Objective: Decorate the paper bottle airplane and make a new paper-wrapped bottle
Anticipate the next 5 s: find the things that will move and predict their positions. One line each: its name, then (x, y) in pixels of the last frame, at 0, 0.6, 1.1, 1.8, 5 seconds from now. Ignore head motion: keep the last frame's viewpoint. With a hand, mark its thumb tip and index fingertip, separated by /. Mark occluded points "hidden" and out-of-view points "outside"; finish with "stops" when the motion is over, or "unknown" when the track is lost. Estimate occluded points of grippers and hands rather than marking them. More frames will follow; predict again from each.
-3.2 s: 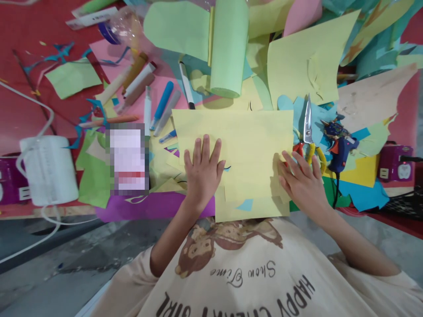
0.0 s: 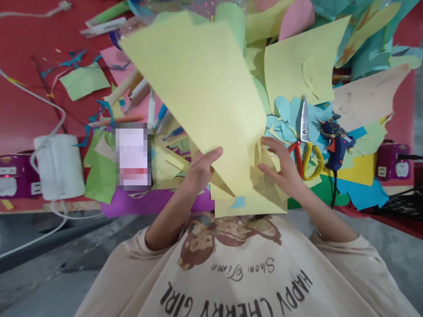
large creased yellow paper sheet: (208, 97) (267, 86) (262, 89) (262, 87) (199, 76)
scissors with red and yellow handles: (303, 145) (303, 145) (303, 145) (303, 145) (269, 170)
left hand: (223, 147)/(224, 140) (239, 125)/(221, 86) (251, 134)/(244, 108) (215, 127)/(216, 129) (196, 123)/(187, 119)
right hand: (258, 165)/(258, 145) (273, 113)/(266, 117) (271, 104)/(253, 115) unknown

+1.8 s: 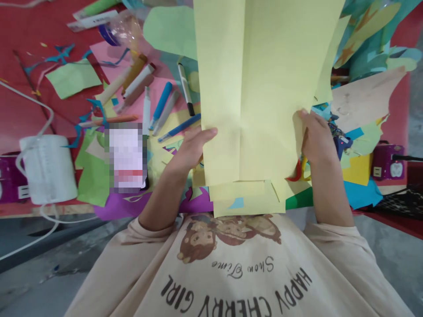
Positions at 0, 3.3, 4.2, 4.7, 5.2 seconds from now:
large creased yellow paper sheet: (261, 88) (197, 75) (198, 74) (195, 74) (201, 78)
scissors with red and yellow handles: (304, 151) (272, 174) (269, 175) stops
left hand: (214, 128)/(214, 130) (194, 124)/(185, 120) (194, 124)/(187, 121) (198, 125)/(189, 119) (201, 129)/(191, 126)

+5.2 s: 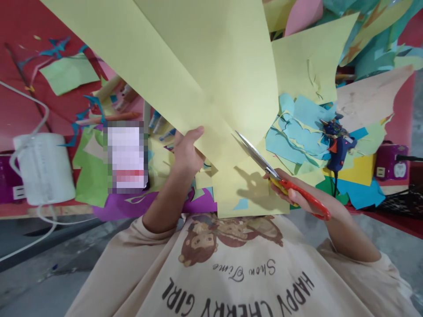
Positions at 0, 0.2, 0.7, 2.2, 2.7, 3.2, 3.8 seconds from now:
large creased yellow paper sheet: (205, 75) (210, 75) (210, 76) (212, 92) (208, 90) (207, 88) (216, 101)
scissors with red and yellow handles: (273, 175) (273, 175) (271, 174) (281, 180) (275, 176) (273, 176) (276, 179)
left hand: (205, 128)/(194, 125) (209, 131)/(197, 127) (211, 132)/(198, 125) (206, 128)/(201, 119) (207, 132)/(203, 124) (208, 131)/(202, 126) (201, 126)/(199, 122)

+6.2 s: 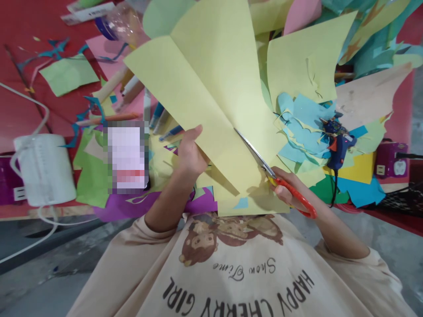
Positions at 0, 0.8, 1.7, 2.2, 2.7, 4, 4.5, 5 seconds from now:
large creased yellow paper sheet: (214, 101) (222, 113) (221, 112) (226, 120) (231, 122) stops
scissors with red and yellow handles: (270, 173) (278, 178) (272, 173) hidden hidden (270, 171) stops
right hand: (274, 188)/(273, 187) (284, 195)/(275, 190) (273, 187)/(271, 184) unknown

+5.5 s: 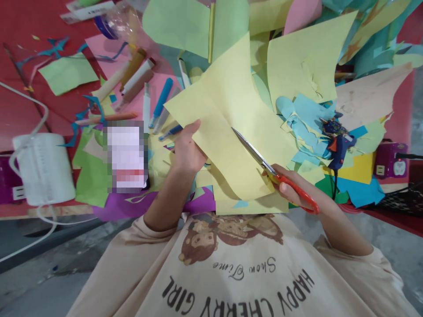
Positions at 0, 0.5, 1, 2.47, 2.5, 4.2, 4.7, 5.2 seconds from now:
large creased yellow paper sheet: (233, 127) (236, 129) (236, 130) (236, 131) (236, 131) (243, 138) stops
scissors with red and yellow handles: (271, 171) (269, 168) (266, 166) (265, 166) (265, 166) (270, 170) (267, 166) (265, 164)
left hand: (200, 120)/(203, 113) (204, 125)/(207, 115) (205, 126)/(209, 117) (200, 126)/(205, 112) (200, 126)/(205, 112) (205, 125)/(213, 121) (206, 126)/(213, 121) (208, 124)/(214, 124)

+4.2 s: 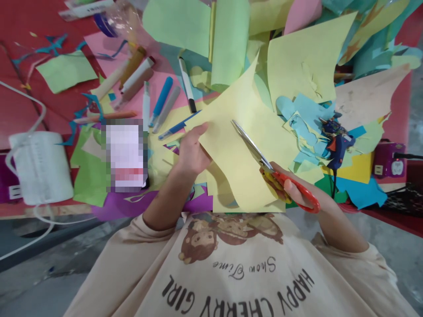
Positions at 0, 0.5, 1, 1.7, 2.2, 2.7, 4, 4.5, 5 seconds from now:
large creased yellow paper sheet: (243, 137) (243, 137) (242, 138) (243, 142) (243, 143) (245, 143) (247, 146) (244, 146) (228, 145)
scissors with red and yellow handles: (270, 169) (267, 165) (265, 164) (264, 165) (268, 166) (265, 162) (265, 161) (262, 157) hidden
left hand: (205, 124)/(213, 120) (206, 125)/(213, 120) (208, 123)/(214, 123) (219, 128)/(206, 117) (223, 131)/(211, 119) (227, 133)/(218, 126) (230, 136)/(222, 133) (229, 135)/(220, 133) (182, 137)/(173, 129)
right hand: (279, 182)/(267, 184) (274, 176)/(258, 177) (270, 177)/(255, 173) (267, 178)/(255, 173) (276, 177)/(263, 178) (268, 175)/(255, 172) (271, 175)/(257, 172) (265, 169)/(253, 167) unknown

